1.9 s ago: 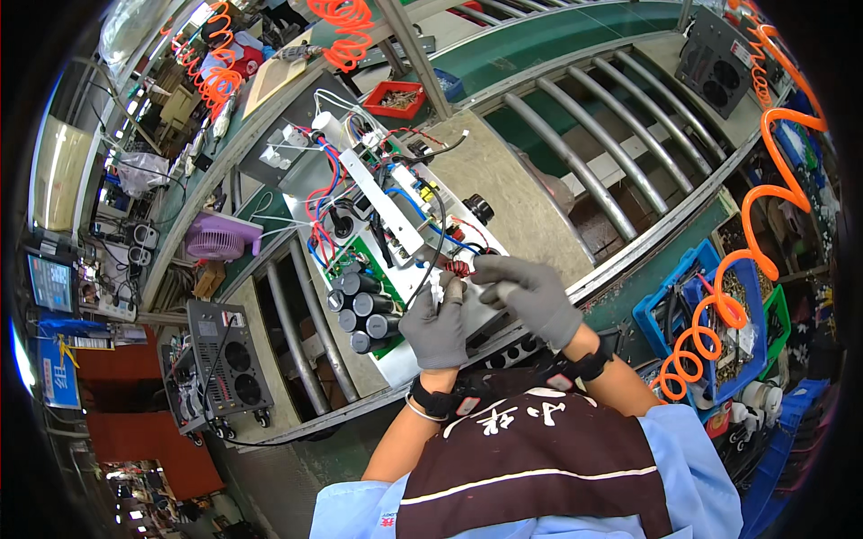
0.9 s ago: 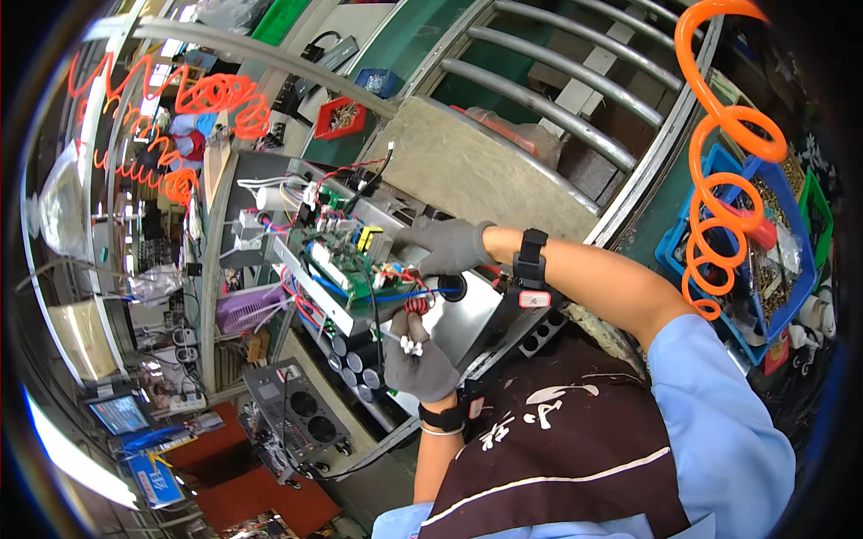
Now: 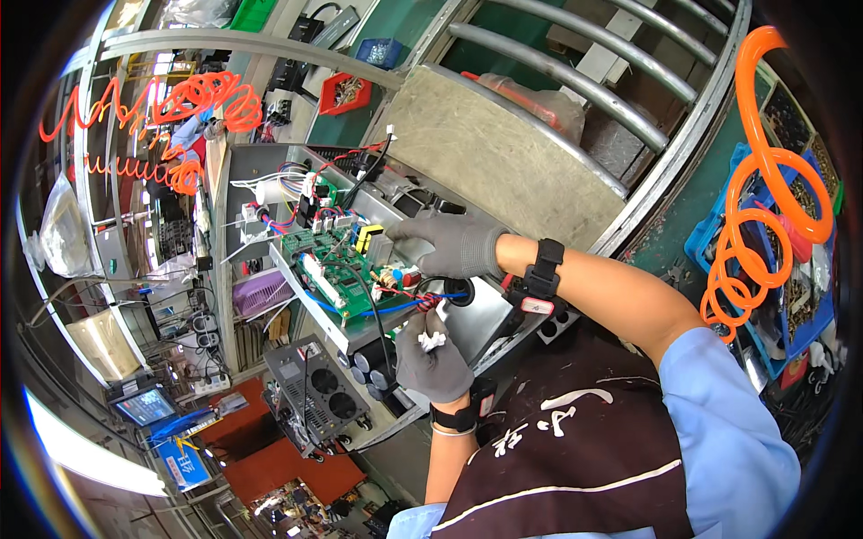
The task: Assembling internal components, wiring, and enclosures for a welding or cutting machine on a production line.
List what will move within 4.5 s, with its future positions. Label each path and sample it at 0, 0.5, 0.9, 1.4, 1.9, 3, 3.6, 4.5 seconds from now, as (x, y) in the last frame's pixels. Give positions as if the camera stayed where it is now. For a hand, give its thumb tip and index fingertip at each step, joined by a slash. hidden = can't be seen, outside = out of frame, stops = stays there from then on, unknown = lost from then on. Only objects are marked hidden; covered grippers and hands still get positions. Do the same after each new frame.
bundle of white cable ties: (431, 341) (449, 357) (438, 336) (433, 331) (442, 324) (449, 316) (434, 333) (410, 345)
left hand: (429, 316)/(419, 314) (439, 328)/(429, 322) (436, 316)/(426, 318) (434, 314)/(430, 323) (444, 310)/(434, 315) (447, 333)/(438, 322) (431, 335)/(427, 325) (420, 322)/(437, 331)
right hand: (422, 264)/(391, 233) (411, 258)/(390, 242) (425, 264)/(394, 234) (415, 256)/(394, 240) (467, 291)/(448, 285) (443, 301)/(438, 287) (431, 227)/(416, 225) (410, 244)/(389, 237)

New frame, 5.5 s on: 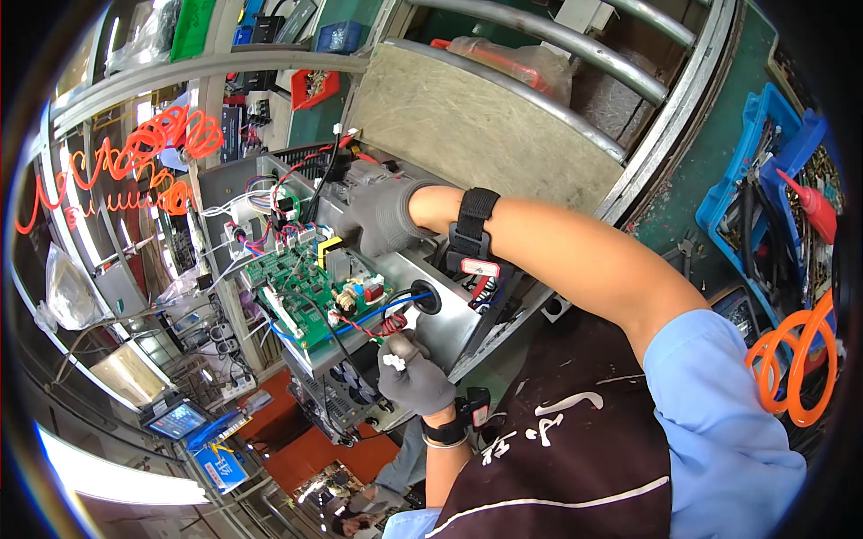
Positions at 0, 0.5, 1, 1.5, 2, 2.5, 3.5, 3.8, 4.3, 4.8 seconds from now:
ferrite ring wound with red and black wire: (394, 323) (391, 330) (388, 335) (397, 325) (392, 312) (404, 306) (420, 293) (416, 296) (392, 318) (391, 356)
bundle of white cable ties: (394, 361) (388, 363) (385, 363) (407, 360) (408, 342) (413, 322) (438, 306) (431, 307) (378, 358) (390, 386)
left hand: (390, 337)/(413, 337) (383, 340)/(405, 349) (380, 344)/(386, 339) (394, 337)/(389, 333) (399, 330)/(392, 323) (415, 310)/(404, 316) (438, 313)/(414, 305) (431, 310)/(413, 300) (378, 345)/(397, 340) (386, 364)/(404, 351)
right hand: (374, 247)/(350, 242) (371, 252)/(352, 245) (380, 253)/(360, 257) (376, 248)/(356, 244) (671, 116)/(619, 81) (691, 277)/(690, 272) (437, 298)/(418, 271) (434, 299)/(411, 274) (422, 235)/(407, 233) (431, 235)/(417, 236)

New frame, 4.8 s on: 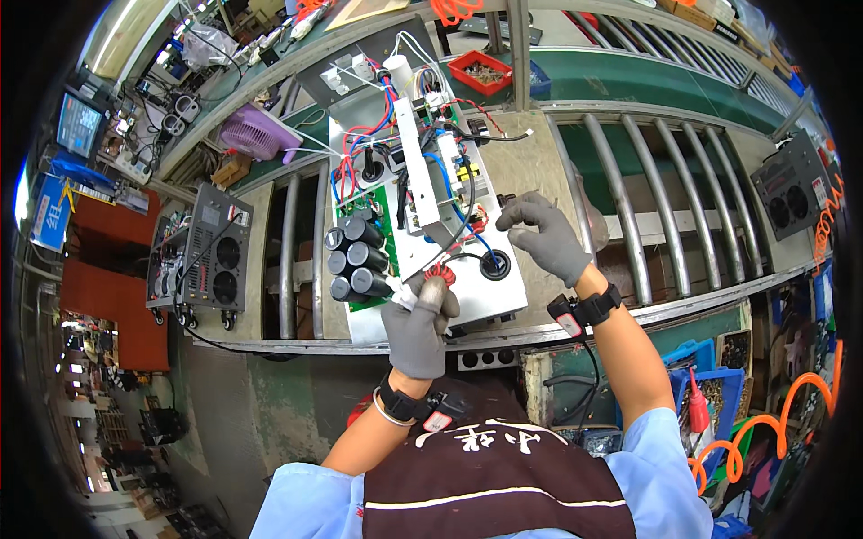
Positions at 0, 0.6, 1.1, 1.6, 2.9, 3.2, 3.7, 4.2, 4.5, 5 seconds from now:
ferrite ring wound with red and black wire: (440, 275) (442, 272) (452, 274) (447, 274) (457, 256) (468, 258) (472, 259) (476, 255) stops
bundle of white cable ties: (405, 296) (412, 295) (428, 301) (418, 299) (458, 276) hidden hidden hidden (459, 345) (467, 345)
left hand: (435, 277)/(451, 281) (437, 278)/(450, 284) (450, 282)/(463, 290) (445, 280)/(461, 288) (457, 279)/(448, 282) (464, 276)/(470, 285) (466, 274)/(472, 280) (477, 274)/(479, 276) (485, 272)/(487, 282) (489, 259)/(491, 276)
right hand: (517, 237)/(506, 228) (511, 236)/(502, 230) (510, 233)/(502, 228) (508, 231)/(501, 226) (492, 231)/(494, 225) (499, 234)/(499, 229) (503, 233)/(505, 220) (508, 233)/(516, 223) (493, 234)/(504, 226) (489, 246)/(499, 245)

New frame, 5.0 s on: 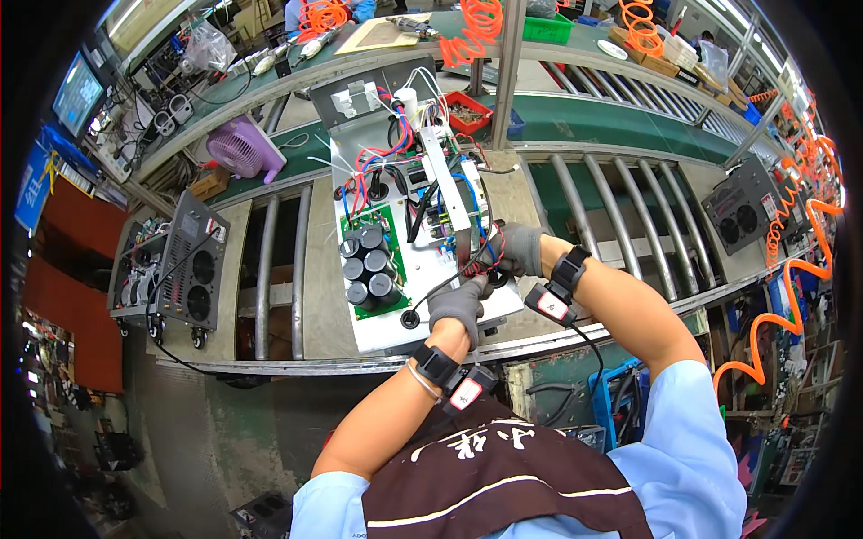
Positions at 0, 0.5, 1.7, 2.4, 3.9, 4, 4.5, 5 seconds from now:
bundle of white cable ties: (465, 352) (473, 351) (449, 345) (442, 349) (437, 286) stops
left hand: (484, 273)/(485, 288) (476, 270)/(490, 282) (469, 279)/(469, 289) (454, 282)/(459, 291) stops
right hand: (479, 264)/(487, 264) (488, 268)/(482, 259) (490, 283)/(485, 271) (482, 280)/(484, 277) (477, 287)/(481, 286) stops

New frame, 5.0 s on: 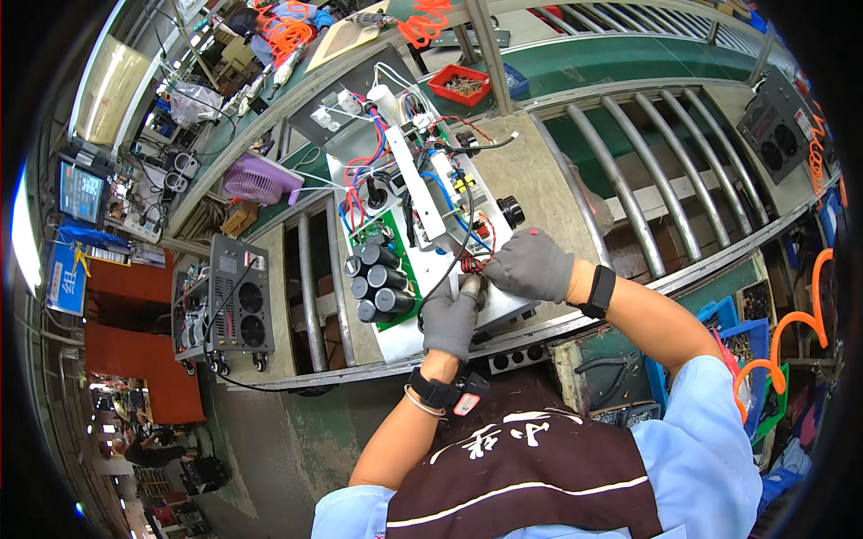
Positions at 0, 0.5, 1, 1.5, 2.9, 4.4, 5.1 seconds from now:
bundle of white cable ties: (453, 284) (460, 279) (485, 271) (482, 271) (525, 293) (346, 335) (376, 323)
left hand: (471, 277)/(477, 283) (472, 279)/(461, 285) (488, 278)/(480, 280) (488, 281)/(488, 283) (523, 305)/(509, 294) (354, 332)/(365, 341) (379, 317)/(406, 322)
right hand: (495, 275)/(502, 273) (490, 278)/(498, 274) (497, 276)/(504, 270) (496, 278)/(504, 275) (509, 264)/(509, 255) (516, 213)/(513, 216) (494, 192)/(497, 216)

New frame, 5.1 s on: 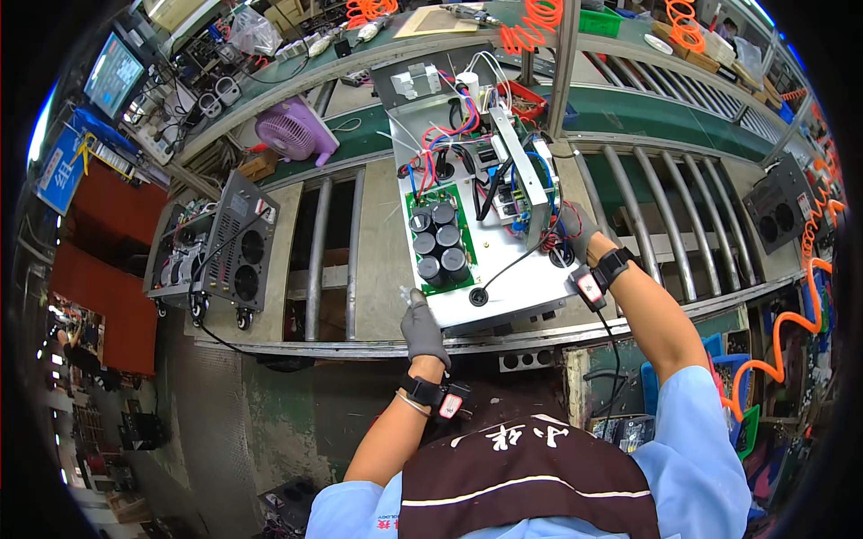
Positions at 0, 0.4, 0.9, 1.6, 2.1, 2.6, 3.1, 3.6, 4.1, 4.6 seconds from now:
open welding machine chassis: (479, 202) (488, 198) (473, 181) (469, 188) (488, 196) (496, 200) (502, 188) (504, 197) stops
bundle of white cable ties: (406, 294) (380, 289) (379, 288) (379, 286) (358, 259) (354, 251) (360, 247) (366, 243) (364, 237) (358, 238)
left hand: (412, 288)/(435, 300) (388, 286)/(407, 293) (345, 233)/(361, 235) (387, 280)/(400, 301) (373, 260)/(374, 272) (372, 246)/(376, 257) (389, 228)/(424, 229) (385, 239)/(384, 252) (381, 240)/(386, 244) (376, 236)/(377, 248)
right hand: (549, 196)/(545, 219) (546, 231)/(537, 238) (496, 243)/(491, 254) (562, 137)/(556, 137) (590, 175)/(583, 175) (605, 193)/(598, 192) (624, 287)/(630, 278) (551, 241)/(537, 245) (554, 228)/(545, 230) (550, 237)/(540, 239)

